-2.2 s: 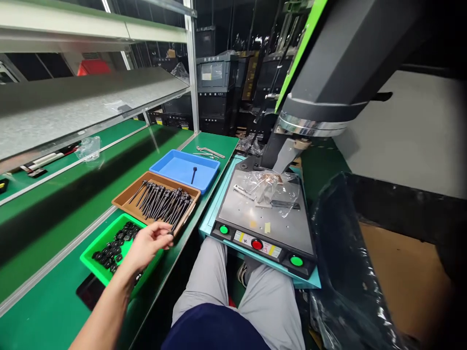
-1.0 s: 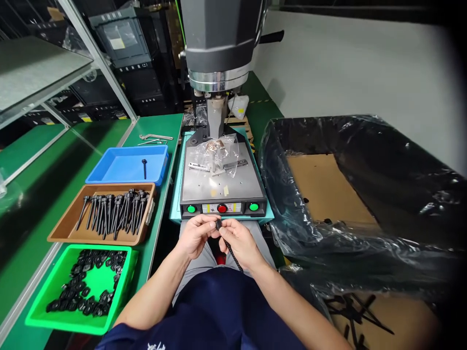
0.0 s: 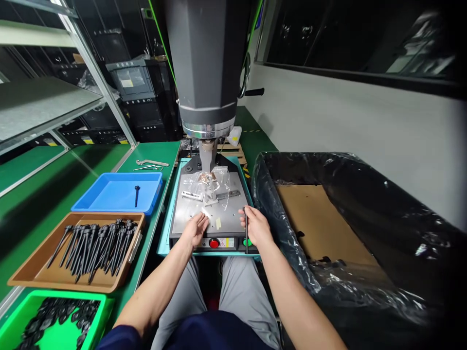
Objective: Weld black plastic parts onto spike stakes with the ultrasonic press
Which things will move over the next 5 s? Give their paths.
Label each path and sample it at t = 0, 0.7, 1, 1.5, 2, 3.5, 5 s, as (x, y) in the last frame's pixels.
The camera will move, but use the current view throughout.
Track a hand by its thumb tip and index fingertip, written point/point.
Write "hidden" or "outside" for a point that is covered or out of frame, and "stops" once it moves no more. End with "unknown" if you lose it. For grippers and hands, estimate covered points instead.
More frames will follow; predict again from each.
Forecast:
black spike stake: (247, 231) (225, 211) (214, 189) (207, 185) stops
small black plastic cap: (246, 209) (222, 193) (216, 181) (208, 176) (208, 177) (208, 177) hidden
left hand: (202, 213)/(201, 215) (209, 202)/(206, 202) (203, 198)/(199, 198) (203, 196)/(199, 197) (200, 199)/(197, 199) (187, 203)/(184, 203) (180, 241)/(172, 231)
right hand: (242, 207)/(243, 208) (220, 196)/(220, 191) (213, 186)/(214, 180) (205, 178)/(207, 173) (214, 179)/(214, 175) (217, 177)/(218, 181) (250, 241)/(256, 226)

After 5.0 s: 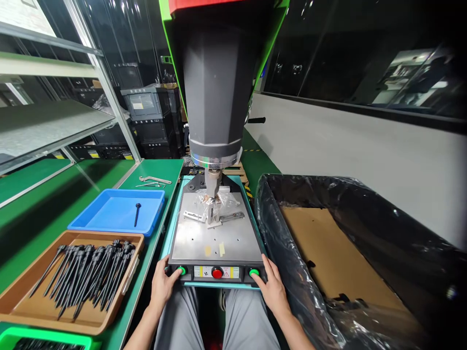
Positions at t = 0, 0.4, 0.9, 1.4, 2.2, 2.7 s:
clear plastic film: (216, 205) (216, 205) (216, 205) (216, 206) (206, 209) (214, 208)
black spike stake: (212, 210) (212, 210) (212, 210) (212, 210) (212, 206) (225, 235)
small black plastic cap: hidden hidden hidden hidden (214, 198) (232, 221)
left hand: (180, 268)/(172, 256) (179, 268)/(171, 255) (194, 245)/(193, 247) (194, 224)/(196, 219) (194, 219)/(195, 210) (199, 226)/(199, 219)
right hand: (256, 271)/(262, 254) (255, 272)/(263, 254) (255, 272)/(263, 254) (259, 267)/(262, 256) (212, 200)/(211, 196) (227, 223)/(230, 219)

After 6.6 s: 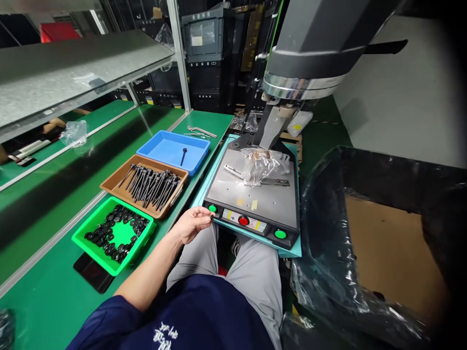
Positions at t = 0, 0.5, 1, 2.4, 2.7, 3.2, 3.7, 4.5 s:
clear plastic film: (261, 165) (261, 165) (261, 165) (261, 165) (261, 164) (254, 159) (252, 156) (250, 140)
black spike stake: hidden hidden (258, 239) (278, 200) (271, 187) (265, 163) (259, 160) (257, 163)
small black plastic cap: (212, 216) (242, 226) (232, 226) (286, 180) (273, 172) (267, 158) (263, 153) (262, 154)
left hand: (211, 220)/(208, 214) (240, 230)/(240, 221) (229, 229)/(229, 219) (253, 185)/(258, 188) (242, 182)/(242, 180) (239, 175)/(238, 173) (241, 170)/(239, 169) (237, 157)/(229, 156)

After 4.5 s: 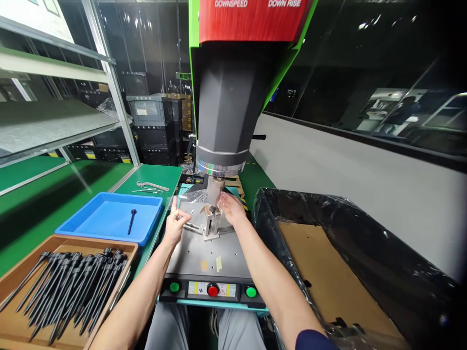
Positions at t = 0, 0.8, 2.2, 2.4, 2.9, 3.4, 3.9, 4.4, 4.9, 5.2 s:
clear plastic film: (198, 202) (197, 212) (203, 217) (203, 217) (214, 215) stops
left hand: (190, 217)/(182, 218) (182, 218)/(179, 220) (187, 222)/(183, 226) (186, 222)/(183, 225) (183, 224)/(183, 227) (172, 272)/(161, 258) (172, 281)/(165, 259) (173, 279)/(165, 260) (210, 253)/(201, 228) (210, 241)/(198, 219)
right hand: (223, 193)/(223, 196) (223, 203)/(222, 206) (224, 205)/(224, 209) (224, 205)/(223, 210) (233, 208)/(224, 215) (250, 279)/(258, 266) (252, 290)/(259, 270) (251, 289)/(260, 270) (255, 285)/(259, 271) (240, 260)/(238, 257)

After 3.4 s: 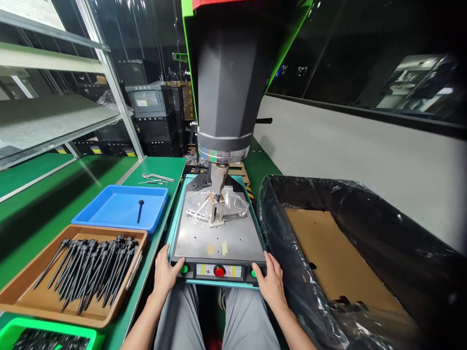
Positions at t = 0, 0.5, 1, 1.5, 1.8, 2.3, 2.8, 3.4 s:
black spike stake: (215, 210) (215, 210) (215, 210) (215, 210) (215, 210) (216, 208) (215, 207) (221, 241)
small black plastic cap: hidden hidden hidden hidden hidden (219, 200) (219, 196) (227, 232)
left hand: (181, 257)/(171, 244) (182, 265)/(174, 245) (182, 262)/(174, 246) (216, 238)/(206, 216) (216, 228)/(203, 208) (211, 217)/(203, 198) (211, 214)/(203, 196) (220, 246)/(216, 226)
right hand: (256, 262)/(264, 250) (258, 272)/(265, 254) (258, 271)/(266, 254) (261, 267)/(265, 254) (246, 245)/(244, 242) (223, 204)/(222, 200) (219, 198)/(217, 195) (226, 238)/(227, 227)

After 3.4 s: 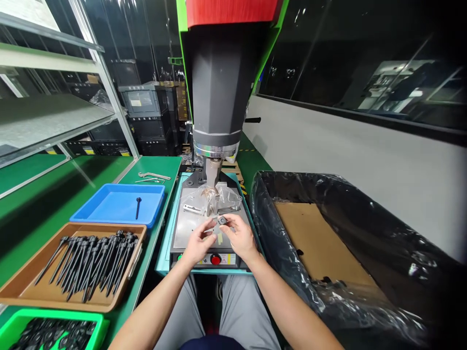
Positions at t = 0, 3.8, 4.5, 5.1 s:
black spike stake: hidden (241, 311) (202, 309) (212, 296)
small black plastic cap: hidden (176, 286) (188, 284) (202, 274)
left hand: (215, 234)/(211, 217) (174, 290)/(175, 280) (185, 285)/(185, 277) (203, 282)/(200, 271)
right hand: (220, 226)/(222, 216) (240, 336)/outside (210, 325)/(210, 344) (215, 309)/(215, 324)

